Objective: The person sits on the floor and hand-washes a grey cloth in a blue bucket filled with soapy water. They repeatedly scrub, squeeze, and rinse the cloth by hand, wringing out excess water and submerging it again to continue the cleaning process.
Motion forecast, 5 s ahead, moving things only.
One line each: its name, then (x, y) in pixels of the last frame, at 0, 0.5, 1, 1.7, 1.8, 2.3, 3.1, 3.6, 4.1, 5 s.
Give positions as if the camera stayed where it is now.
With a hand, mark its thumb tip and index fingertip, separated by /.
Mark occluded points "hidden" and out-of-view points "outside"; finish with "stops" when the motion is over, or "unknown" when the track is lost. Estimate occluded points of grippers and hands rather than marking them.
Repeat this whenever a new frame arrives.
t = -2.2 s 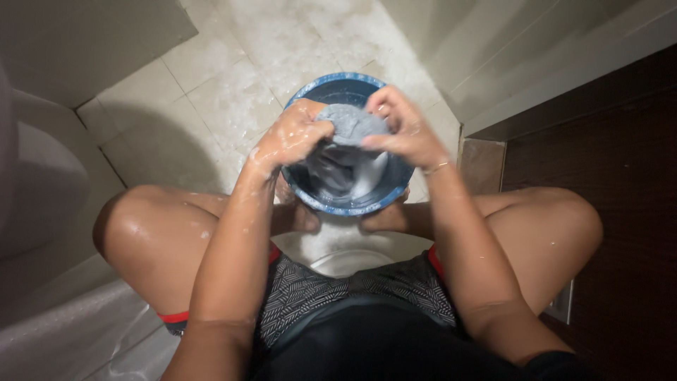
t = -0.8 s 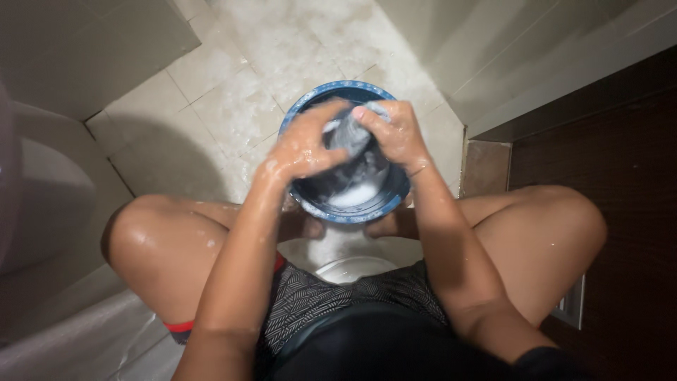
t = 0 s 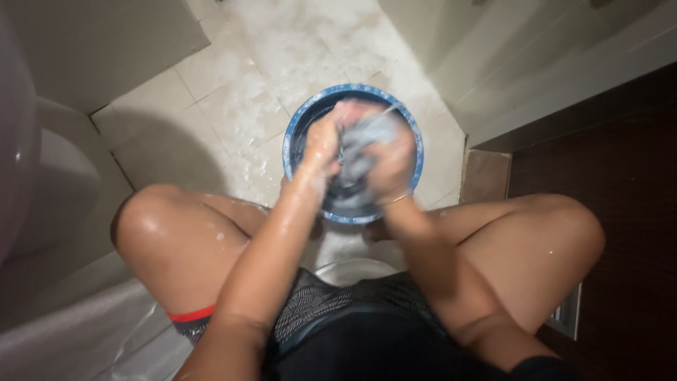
grey cloth: (358, 146) (355, 154) (346, 150) (364, 163) (354, 170) (360, 159) (358, 157) (363, 149) (347, 143) (360, 157)
left hand: (340, 103)/(355, 114) (355, 132)/(362, 137) (343, 122)/(348, 128) (358, 134)/(366, 145) (356, 136)/(363, 146) (353, 137)/(356, 134) (364, 141)/(368, 148) (349, 139)/(338, 124) (310, 102)/(321, 112) (370, 157)/(355, 146)
right hand: (369, 149)/(360, 122) (352, 141)/(359, 136) (351, 154)/(354, 148) (368, 120)/(371, 132) (358, 130)/(361, 137) (369, 114)/(372, 140) (364, 118)/(369, 134) (388, 105)/(394, 133) (375, 148)/(380, 140) (385, 107)/(384, 124)

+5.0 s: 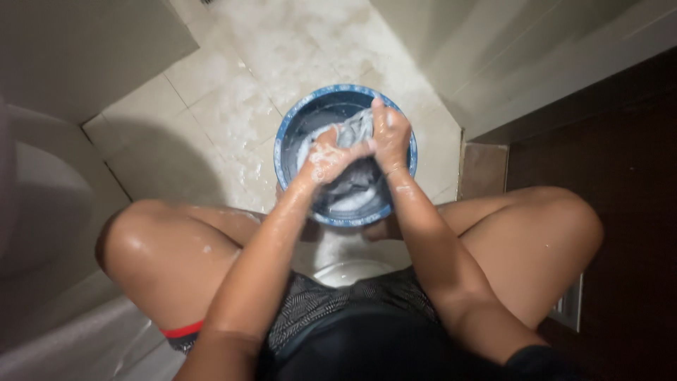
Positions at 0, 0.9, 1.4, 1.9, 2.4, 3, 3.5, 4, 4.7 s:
grey cloth: (353, 150) (330, 133) (324, 116) (342, 119) (309, 98) (353, 82) (376, 83) (335, 124) (344, 145)
left hand: (364, 149)/(348, 139) (314, 99)/(324, 106) (308, 99)/(324, 92) (299, 101)/(301, 83) (285, 68)/(293, 46) (371, 129)/(335, 82) (318, 139)/(311, 128) (307, 113)/(305, 110) (283, 135)/(271, 137)
right hand: (377, 97)/(377, 115) (352, 144)/(370, 113) (348, 152)/(339, 140) (404, 113)/(399, 97) (357, 161)/(352, 146) (389, 47)/(386, 27) (482, 23)/(472, 21) (388, 151)/(381, 140) (399, 129)/(388, 124)

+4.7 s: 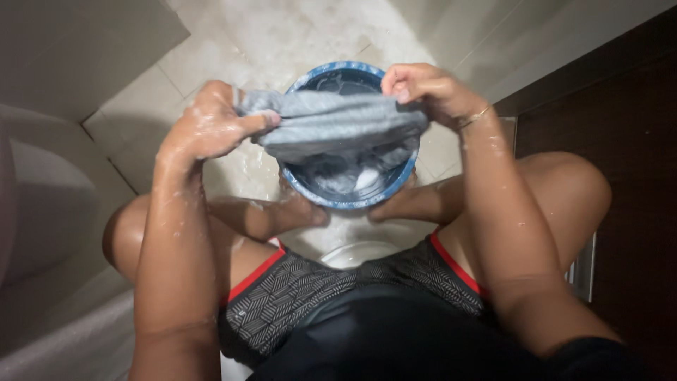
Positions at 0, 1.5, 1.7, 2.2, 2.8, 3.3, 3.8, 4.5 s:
grey cloth: (338, 127) (316, 135) (334, 126) (347, 101) (321, 108) (348, 137) (329, 130) (348, 141)
left hand: (273, 121)/(262, 124) (262, 129)/(257, 130) (284, 154)/(263, 148) (341, 107)/(327, 92) (252, 41)/(263, 49) (343, 113)/(352, 114) (325, 94)/(323, 95) (329, 119)/(343, 130)
right hand: (397, 105)/(385, 101) (368, 129)/(370, 126) (396, 92)/(398, 94) (371, 110)/(371, 77) (370, 118)/(361, 99) (350, 95)/(360, 101) (345, 122)/(351, 106) (347, 97)/(351, 105)

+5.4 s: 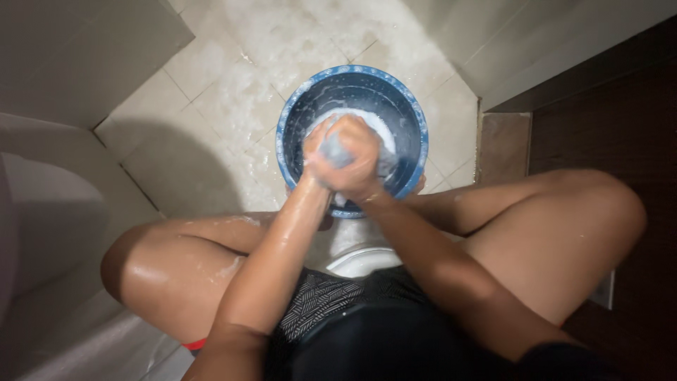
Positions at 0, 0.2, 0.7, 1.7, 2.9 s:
grey cloth: (343, 155) (348, 151) (328, 149) (338, 154) (364, 137)
left hand: (329, 116)/(339, 117) (329, 136)/(336, 128) (320, 103)/(315, 112) (312, 117)/(321, 117) (362, 158)/(359, 126)
right hand: (323, 156)/(335, 144) (343, 126)/(351, 125) (334, 149)/(337, 124) (354, 119)/(353, 117) (354, 113)/(351, 106)

